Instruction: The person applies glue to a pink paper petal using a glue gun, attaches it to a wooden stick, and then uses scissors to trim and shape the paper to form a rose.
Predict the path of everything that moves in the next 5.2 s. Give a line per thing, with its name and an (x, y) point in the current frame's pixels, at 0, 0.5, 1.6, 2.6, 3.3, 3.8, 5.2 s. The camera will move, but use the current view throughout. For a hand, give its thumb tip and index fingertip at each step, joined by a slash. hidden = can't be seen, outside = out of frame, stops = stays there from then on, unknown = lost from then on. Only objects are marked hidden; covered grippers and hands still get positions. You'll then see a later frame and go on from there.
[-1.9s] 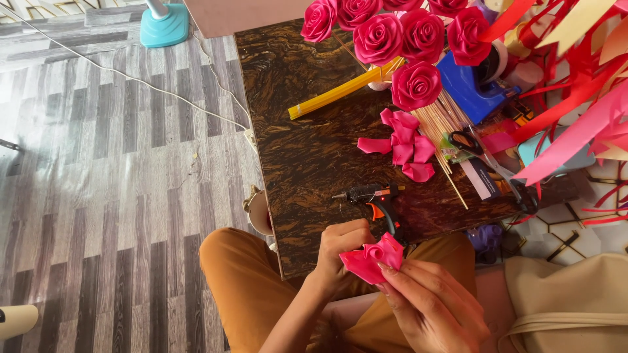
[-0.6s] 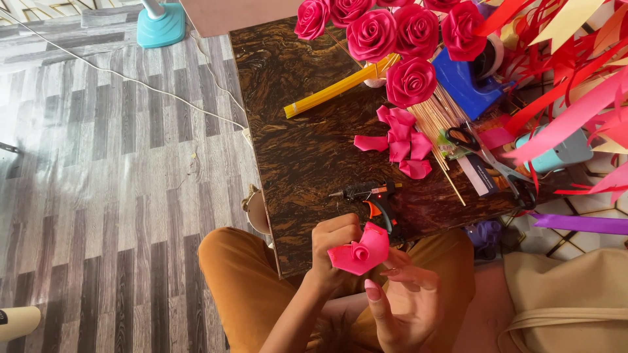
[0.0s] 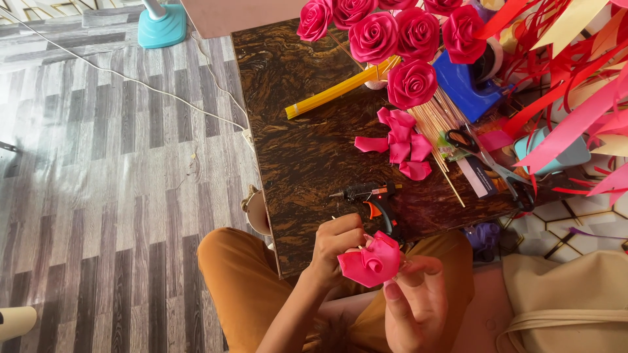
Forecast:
pink ribbon rose on a wooden stick: (372, 263) (375, 263) (379, 269) (383, 290) (388, 299) (391, 300) (383, 255)
left hand: (360, 245)/(351, 254) (359, 255)/(351, 254) (365, 259)/(355, 260) (364, 277)/(364, 283) (371, 287)/(373, 292) (378, 291)/(372, 294) (362, 251)/(360, 248)
right hand: (391, 287)/(404, 273) (408, 289)/(409, 250) (409, 262)/(390, 256) (385, 279)/(384, 280) (380, 286)/(388, 298) (389, 279)/(392, 296) (361, 259)/(375, 251)

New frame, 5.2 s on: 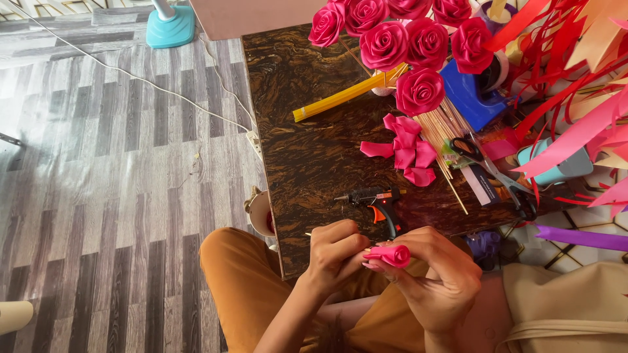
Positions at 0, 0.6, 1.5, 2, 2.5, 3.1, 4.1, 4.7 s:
pink ribbon rose on a wooden stick: (391, 256) (392, 250) (383, 282) (389, 287) (391, 279) (390, 270) (380, 264) (367, 251)
left hand: (370, 252)/(366, 250) (370, 254)/(359, 245) (365, 276)/(367, 261) (373, 282)/(370, 275) (375, 278)/(385, 273) (374, 269)/(383, 264) (378, 275)/(377, 247) (362, 254)/(370, 248)
right hand: (369, 259)/(383, 252) (378, 241)/(386, 236) (365, 289)/(371, 264) (391, 284)/(386, 278) (395, 278)/(393, 276) (394, 270)/(393, 270) (386, 269)/(383, 265) (394, 264)/(397, 254)

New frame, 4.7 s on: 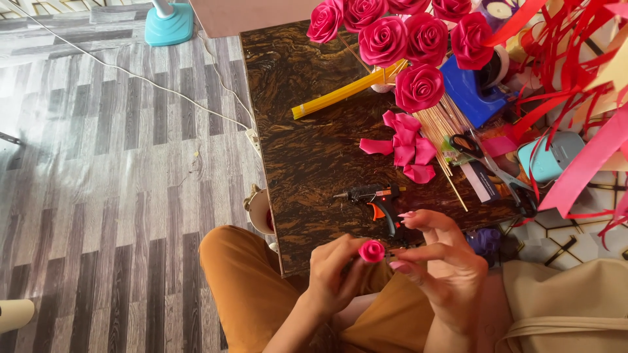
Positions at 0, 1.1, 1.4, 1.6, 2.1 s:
pink ribbon rose on a wooden stick: (371, 252) (362, 275) (356, 261) (354, 260) (339, 245)
left hand: (366, 255)/(374, 248) (349, 274)/(363, 266) (345, 263)/(356, 255) (345, 263)/(355, 253) (336, 247)/(350, 240)
right hand: (399, 265)/(402, 255) (367, 274)/(361, 270) (357, 265)/(354, 256) (357, 264)/(354, 259) (412, 191)/(418, 169)

